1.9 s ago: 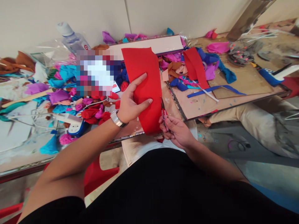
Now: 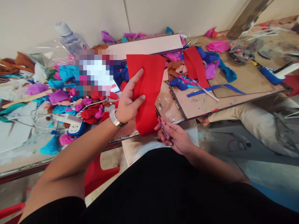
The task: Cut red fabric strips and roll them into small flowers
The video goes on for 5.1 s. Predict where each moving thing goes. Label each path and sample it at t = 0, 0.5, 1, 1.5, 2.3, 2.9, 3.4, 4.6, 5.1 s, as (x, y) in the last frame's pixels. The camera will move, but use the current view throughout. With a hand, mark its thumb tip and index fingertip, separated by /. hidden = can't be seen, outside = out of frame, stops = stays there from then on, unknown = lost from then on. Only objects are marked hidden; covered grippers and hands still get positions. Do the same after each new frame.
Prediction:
small pink thread snips: (162, 124) (173, 120) (176, 110) (187, 106) (168, 124) (164, 124) (164, 120) stops
wide red fabric piece: (147, 92) (147, 91) (153, 93) (159, 97) (155, 97) stops
left hand: (147, 100)/(142, 71) (148, 103)/(142, 70) (147, 106)/(152, 75) (149, 108)/(154, 78) (150, 109)/(147, 75) (152, 110)/(148, 76) stops
right hand: (163, 125)/(157, 129) (170, 125)/(164, 124) (176, 115)/(170, 118) (184, 114)/(177, 111) (169, 130)/(160, 132) (165, 126)/(159, 131) (164, 123)/(157, 126) (162, 123)/(160, 127) (162, 123)/(160, 127)

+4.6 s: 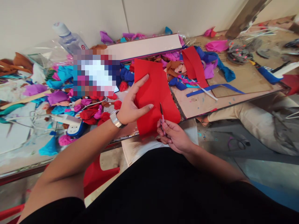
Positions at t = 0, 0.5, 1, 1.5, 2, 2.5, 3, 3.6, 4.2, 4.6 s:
small pink thread snips: (162, 119) (163, 118) (164, 115) (164, 115) (164, 115) (166, 113) (165, 113) (161, 115) (159, 113) (159, 113)
wide red fabric piece: (153, 96) (153, 96) (153, 96) (153, 96) (153, 97) (153, 96) (154, 97) (151, 100) (149, 103) (150, 104)
left hand: (153, 112)/(148, 77) (152, 110)/(147, 76) (153, 111)/(148, 76) (156, 110)/(149, 78) (156, 109)/(149, 78) (156, 113)/(150, 78) (157, 111)/(151, 79) (151, 97)/(147, 87) stops
right hand: (161, 123)/(159, 127) (162, 123)/(159, 127) (163, 119)/(159, 123) (163, 119)/(159, 123) (163, 120)/(160, 124) (165, 116)/(160, 120) (163, 117)/(161, 122) (162, 120)/(155, 123) (160, 119)/(156, 122) (158, 119)/(155, 121)

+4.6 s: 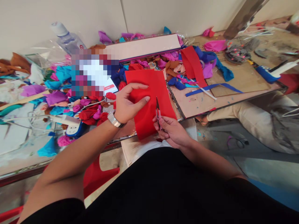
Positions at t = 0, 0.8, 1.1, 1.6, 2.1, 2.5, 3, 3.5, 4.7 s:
wide red fabric piece: (149, 104) (148, 104) (149, 105) (149, 104) (150, 105) (150, 105) (150, 105) (149, 108) (149, 110)
right hand: (158, 119)/(154, 121) (159, 118)/(155, 121) (160, 117)/(155, 118) (160, 119)/(155, 121) (159, 116)/(155, 119) (160, 117)/(155, 119) (160, 117)/(156, 120) (160, 115)/(156, 118) (161, 113)/(156, 115)

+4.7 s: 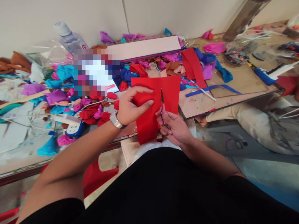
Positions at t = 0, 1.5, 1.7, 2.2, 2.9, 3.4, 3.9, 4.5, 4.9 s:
small pink thread snips: (163, 107) (162, 108) (162, 107) (163, 107) (163, 107) (163, 106) (163, 103) (160, 99) (152, 87)
wide red fabric piece: (150, 110) (150, 110) (150, 110) (150, 111) (150, 111) (150, 111) (149, 112) (147, 112) (145, 108)
left hand: (153, 100)/(150, 92) (153, 98)/(149, 91) (152, 99)/(149, 91) (153, 100)/(150, 93) (153, 100)/(150, 93) (153, 100)/(150, 93) (154, 100)/(151, 93) (151, 98)/(149, 91) (144, 92)/(144, 84)
right hand: (163, 112)/(157, 115) (162, 113)/(157, 116) (162, 112)/(157, 115) (163, 111)/(157, 114) (163, 112)/(158, 115) (163, 111)/(157, 114) (162, 106)/(158, 110) (159, 100)/(156, 106) (151, 87)/(149, 94)

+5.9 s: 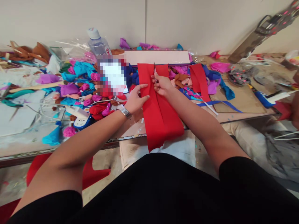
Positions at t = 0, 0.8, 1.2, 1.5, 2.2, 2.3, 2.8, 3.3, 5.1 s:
small pink thread snips: (155, 73) (157, 72) (156, 73) (156, 72) (162, 67) (162, 64) (162, 95) hidden (163, 96)
wide red fabric piece: (151, 106) (151, 105) (151, 105) (151, 105) (150, 99) (151, 103) (150, 109) (157, 107) (149, 104)
left hand: (148, 97)/(148, 85) (147, 97)/(146, 86) (147, 97)/(147, 86) (147, 97)/(146, 86) (150, 92)/(133, 66) (148, 90)/(138, 69) (143, 85)/(140, 76) (147, 100)/(149, 104) (146, 89)/(146, 86)
right hand: (155, 67)/(152, 77) (156, 72)/(154, 76) (155, 72)/(154, 77) (156, 72)/(154, 76) (160, 64)/(158, 75) (159, 60)/(158, 72) (162, 98)/(163, 99) unknown

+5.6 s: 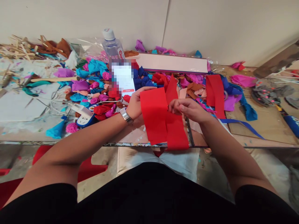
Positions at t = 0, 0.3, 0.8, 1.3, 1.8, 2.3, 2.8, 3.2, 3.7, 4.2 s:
small pink thread snips: (169, 108) (169, 108) (169, 108) (169, 108) (160, 103) (164, 107) (185, 84) (188, 89) (190, 96) hidden
wide red fabric piece: (155, 114) (160, 118) (167, 100) (182, 60) (183, 67) stops
long red fabric strip: (176, 119) (176, 119) (176, 119) (176, 119) (176, 119) (176, 119) (176, 119) (176, 119) (171, 118) (163, 120)
left hand: (158, 99)/(156, 90) (163, 107)/(163, 96) (163, 110)/(162, 101) (164, 108)/(164, 105) (162, 115)/(164, 115) (163, 117)/(164, 116) (165, 121)/(169, 121) (165, 123)/(172, 120) (165, 124)/(167, 126) (161, 109)/(163, 101)
right hand: (178, 106)/(177, 112) (165, 108)/(172, 101) (183, 89)/(191, 91) (199, 46)/(210, 58) (163, 106)/(165, 101) (165, 111)/(163, 108) (184, 92)/(185, 84) (187, 94)/(185, 90) (169, 108)/(164, 105) (169, 100)/(169, 101)

